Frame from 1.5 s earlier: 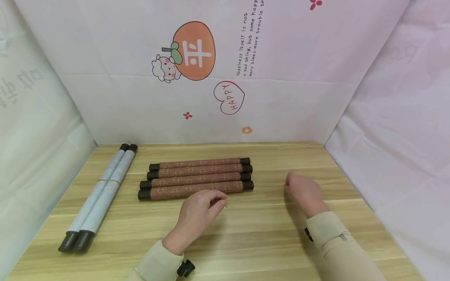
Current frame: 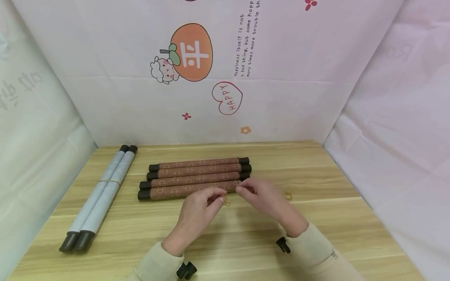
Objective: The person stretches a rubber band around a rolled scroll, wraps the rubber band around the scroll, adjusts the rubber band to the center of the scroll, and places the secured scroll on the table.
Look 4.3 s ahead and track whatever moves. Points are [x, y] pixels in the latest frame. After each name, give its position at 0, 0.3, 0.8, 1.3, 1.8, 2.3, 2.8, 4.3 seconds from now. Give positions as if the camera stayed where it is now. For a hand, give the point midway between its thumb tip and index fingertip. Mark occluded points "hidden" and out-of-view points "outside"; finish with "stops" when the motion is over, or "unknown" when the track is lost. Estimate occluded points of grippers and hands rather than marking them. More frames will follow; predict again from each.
thin yellow rubber band: [226, 201] [225, 201] [227, 197] [226, 193] [219, 195] [217, 195] [219, 190] [213, 215]
left hand: [230, 197] [230, 196] [228, 195] [223, 193] [217, 187] [219, 190] [218, 192] [223, 191]
right hand: [241, 191] [231, 202] [237, 197] [237, 195] [228, 202] [223, 198] [230, 190] [219, 197]

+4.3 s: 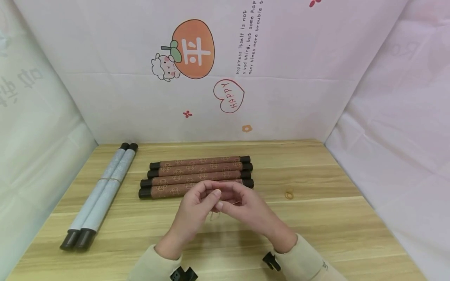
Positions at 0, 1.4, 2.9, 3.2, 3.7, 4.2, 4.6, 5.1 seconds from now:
thin yellow rubber band: [214, 214] [224, 188] [250, 190] [252, 188] stops
left hand: [224, 190] [216, 190] [230, 189] [220, 186] [211, 184] [210, 185] [210, 185] [210, 190]
right hand: [220, 196] [241, 191] [258, 172] [257, 174] stops

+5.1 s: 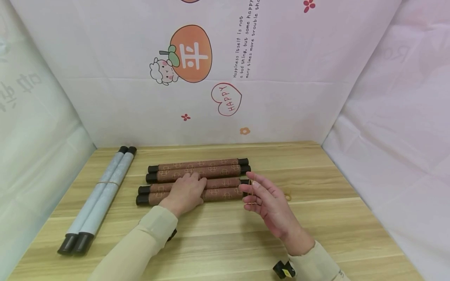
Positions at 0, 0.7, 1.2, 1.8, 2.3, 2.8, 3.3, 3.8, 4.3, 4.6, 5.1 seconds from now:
brown patterned double-roll scroll: [193, 191] [193, 193] [194, 193] [194, 193] [194, 193] [195, 192] [196, 193] [195, 194] [189, 198] [186, 199] [186, 204]
thin yellow rubber band: [251, 193] [251, 192] [251, 192] [252, 193] [254, 192] [255, 192] [257, 192] [261, 191] [266, 190] [265, 191] [255, 189]
left hand: [208, 192] [212, 195] [214, 195] [214, 196] [216, 195] [217, 189] [215, 188] [212, 189] [208, 193] [206, 195] [207, 199]
right hand: [254, 178] [254, 179] [255, 178] [255, 178] [257, 177] [258, 177] [260, 178] [264, 177] [268, 176] [268, 178] [256, 187]

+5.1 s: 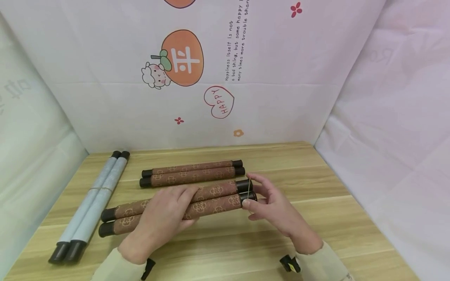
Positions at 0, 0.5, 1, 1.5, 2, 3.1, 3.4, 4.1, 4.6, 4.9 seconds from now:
brown patterned double-roll scroll: [180, 207] [182, 209] [183, 209] [185, 209] [187, 212] [186, 215] [184, 214] [182, 214] [179, 212] [180, 209]
thin yellow rubber band: [249, 190] [243, 195] [241, 198] [241, 201] [240, 201] [235, 200] [231, 197] [226, 193] [224, 201] [222, 203]
left hand: [202, 202] [206, 206] [208, 208] [211, 204] [223, 210] [227, 209] [223, 203] [216, 193] [213, 190] [209, 186]
right hand: [249, 188] [242, 193] [243, 199] [243, 200] [244, 196] [244, 191] [243, 195] [235, 214] [245, 239] [249, 254]

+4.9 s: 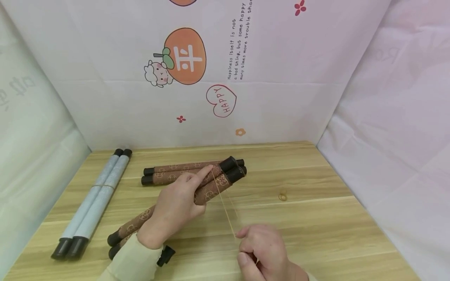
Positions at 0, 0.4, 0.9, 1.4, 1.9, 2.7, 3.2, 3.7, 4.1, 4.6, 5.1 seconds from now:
brown patterned double-roll scroll: [181, 207] [179, 206] [181, 203] [177, 195] [178, 195] [176, 205] [171, 204] [164, 204] [166, 206] stops
thin yellow rubber band: [223, 202] [222, 188] [221, 200] [213, 179] [210, 179] [217, 204] [218, 204] [230, 204] [237, 202] [234, 205] [235, 207]
left hand: [211, 185] [211, 185] [211, 183] [204, 176] [205, 179] [209, 198] [209, 200] [212, 194] [216, 197] [223, 200] [225, 199]
right hand: [250, 253] [237, 220] [241, 239] [263, 240] [270, 208] [256, 185] [255, 183] [242, 188] [237, 192] [237, 193] [235, 199]

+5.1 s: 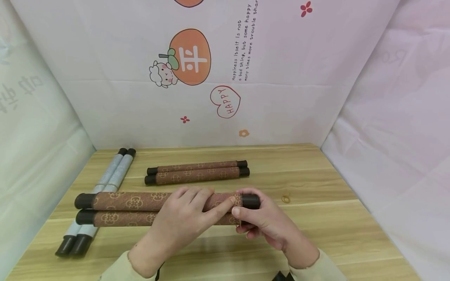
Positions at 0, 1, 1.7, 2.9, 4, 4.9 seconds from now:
brown patterned double-roll scroll: [168, 209] [171, 213] [171, 216] [169, 225] [178, 227] [181, 227]
thin yellow rubber band: [238, 208] [233, 208] [231, 210] [228, 214] [228, 220] hidden
left hand: [228, 201] [224, 203] [224, 206] [217, 220] [224, 215] [229, 219]
right hand: [238, 200] [240, 198] [238, 203] [236, 213] [242, 221] [237, 223]

